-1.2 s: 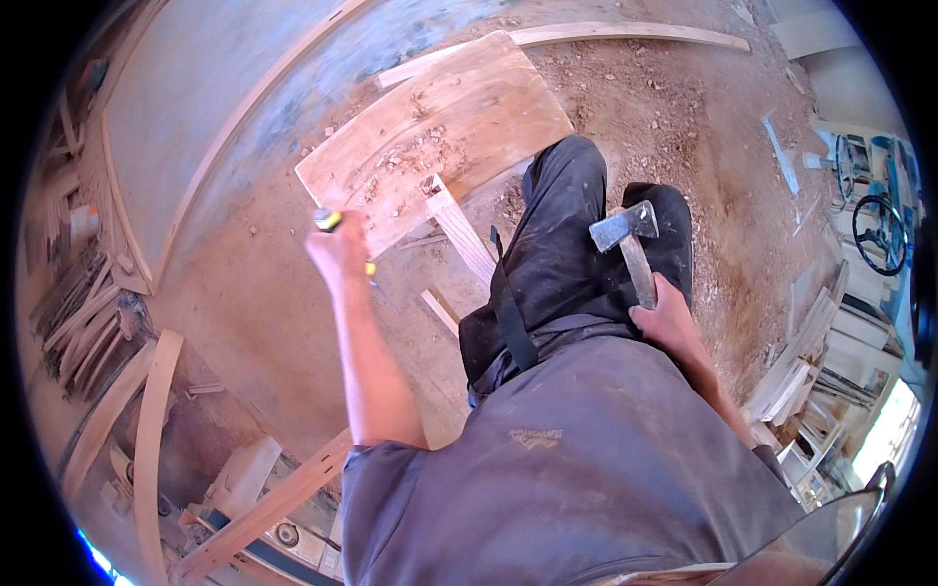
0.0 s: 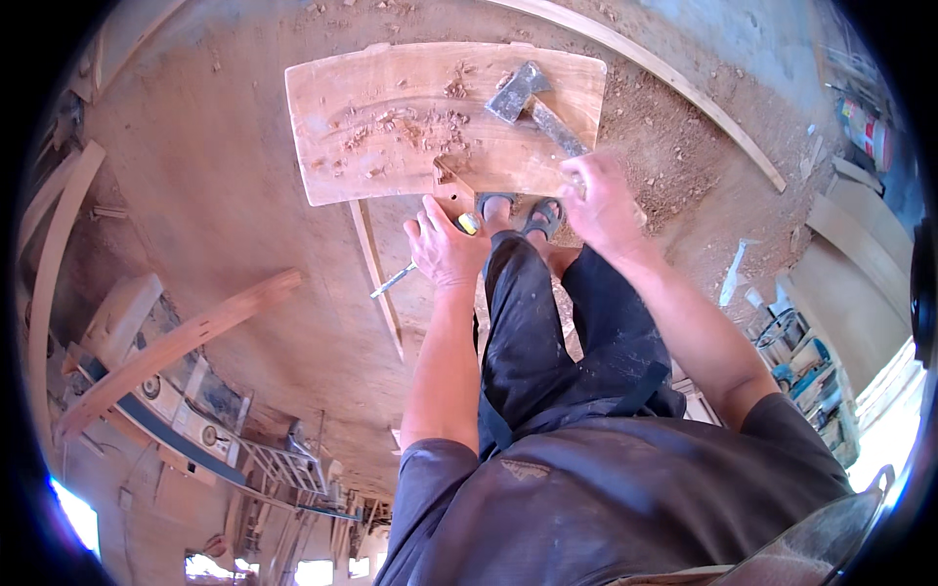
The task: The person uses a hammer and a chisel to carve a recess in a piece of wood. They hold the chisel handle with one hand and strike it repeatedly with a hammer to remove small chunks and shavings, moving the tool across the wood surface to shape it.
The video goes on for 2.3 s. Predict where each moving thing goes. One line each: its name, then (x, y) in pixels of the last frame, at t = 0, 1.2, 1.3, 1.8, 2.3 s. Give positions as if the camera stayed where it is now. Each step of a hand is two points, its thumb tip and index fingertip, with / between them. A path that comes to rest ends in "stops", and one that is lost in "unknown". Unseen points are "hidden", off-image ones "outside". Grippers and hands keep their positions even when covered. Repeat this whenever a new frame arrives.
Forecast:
chisel with a yellow and black handle: (437, 246) (441, 254) (444, 259) (445, 258) (373, 119)
left hand: (473, 221)/(427, 197) (464, 238)/(426, 235) (468, 237)/(429, 233) (469, 236)/(434, 230) (400, 123)/(353, 116)
right hand: (568, 188)/(567, 164) (489, 204)/(481, 185) (469, 200)/(462, 177) (456, 231)/(431, 214) (553, 239)/(543, 225)

